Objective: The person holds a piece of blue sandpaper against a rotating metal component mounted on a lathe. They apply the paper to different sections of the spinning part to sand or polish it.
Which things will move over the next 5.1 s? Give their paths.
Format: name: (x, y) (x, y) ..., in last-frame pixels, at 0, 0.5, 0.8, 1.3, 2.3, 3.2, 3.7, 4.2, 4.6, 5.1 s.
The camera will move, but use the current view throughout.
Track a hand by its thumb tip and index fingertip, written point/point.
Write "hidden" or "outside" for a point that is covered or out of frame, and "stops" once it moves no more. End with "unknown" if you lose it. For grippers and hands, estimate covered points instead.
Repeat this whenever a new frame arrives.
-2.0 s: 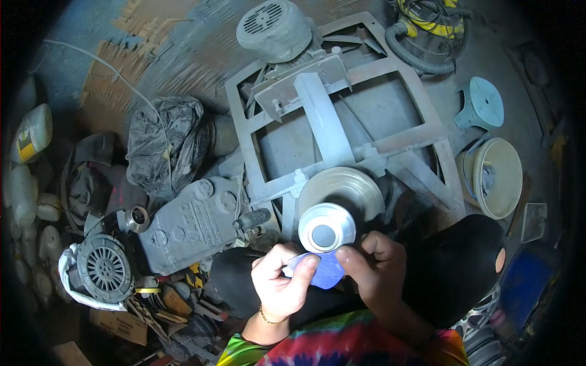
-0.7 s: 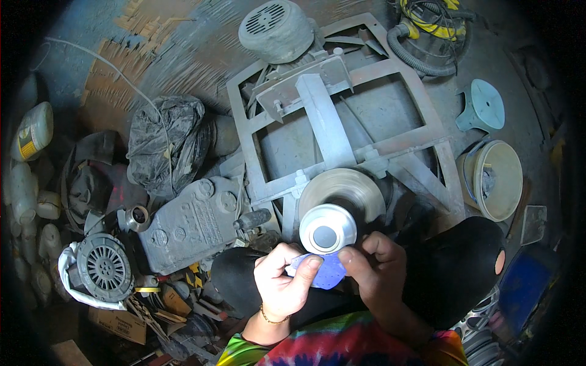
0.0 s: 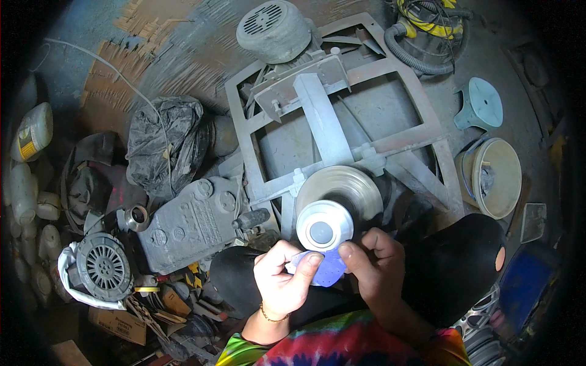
left hand: (318, 254)/(304, 265) (317, 254)/(303, 265) (319, 253)/(305, 263) (323, 253)/(309, 264) (323, 254)/(309, 264) (324, 269)/(308, 274) (316, 257)/(307, 261) (317, 252)/(305, 261) stops
right hand: (337, 247)/(359, 264) (335, 248)/(356, 265) (337, 248)/(357, 264) (341, 247)/(355, 260) (340, 247)/(356, 261) (337, 259)/(349, 266) (331, 262)/(337, 259) (326, 259)/(342, 268) stops

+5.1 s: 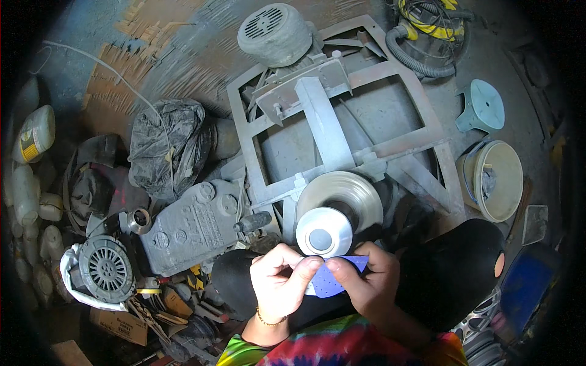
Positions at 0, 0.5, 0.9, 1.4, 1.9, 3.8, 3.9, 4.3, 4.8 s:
blue sandpaper: (326, 278) (328, 278) (328, 278) (332, 275) (385, 280) (360, 180) (361, 180) (359, 182) (356, 180)
left hand: (317, 258)/(304, 271) (318, 258)/(305, 269) (318, 258)/(306, 269) (319, 259)/(306, 270) (343, 263)/(352, 250) (343, 200)/(343, 193) (342, 201)/(343, 194) (339, 204)/(340, 199) (338, 202)/(337, 196)
right hand: (327, 264)/(343, 272) (328, 263)/(346, 272) (328, 263)/(343, 270) (338, 261)/(346, 267) (382, 286)/(390, 270) (381, 229)/(356, 204) (381, 230)/(356, 204) (380, 231)/(353, 207) (386, 230)/(353, 206)

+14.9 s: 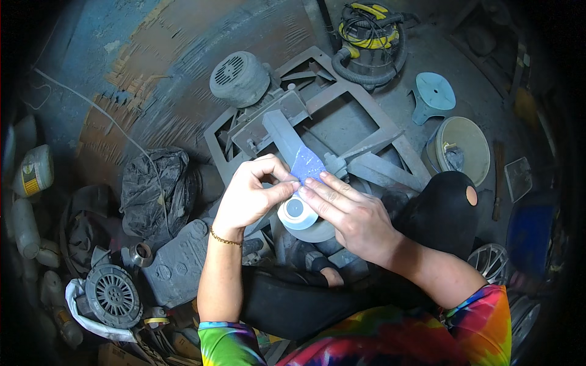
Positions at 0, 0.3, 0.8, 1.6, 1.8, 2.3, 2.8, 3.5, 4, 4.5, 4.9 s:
blue sandpaper: (308, 167) (309, 166) (309, 165) (316, 166) (329, 176) (335, 202) (316, 183) (306, 210) (311, 274) (310, 259) (307, 258)
left hand: (297, 189)/(291, 186) (298, 188)/(291, 186) (297, 185)/(291, 183) (297, 161)/(297, 162) (302, 168)/(301, 157) (316, 190)/(319, 186) (294, 169)/(290, 175) (310, 216)/(301, 195) (313, 258)/(305, 255) (303, 241)/(290, 246) (300, 236)/(284, 251)
right hand: (335, 214)/(304, 190) (337, 213)/(307, 188) (338, 211)/(307, 184) (343, 179)/(325, 151) (348, 177)/(334, 148) (349, 189)/(340, 157) (340, 198)/(347, 181) (340, 215)/(339, 188) (323, 250)/(324, 241) (316, 238)/(317, 237) (312, 234)/(320, 239)

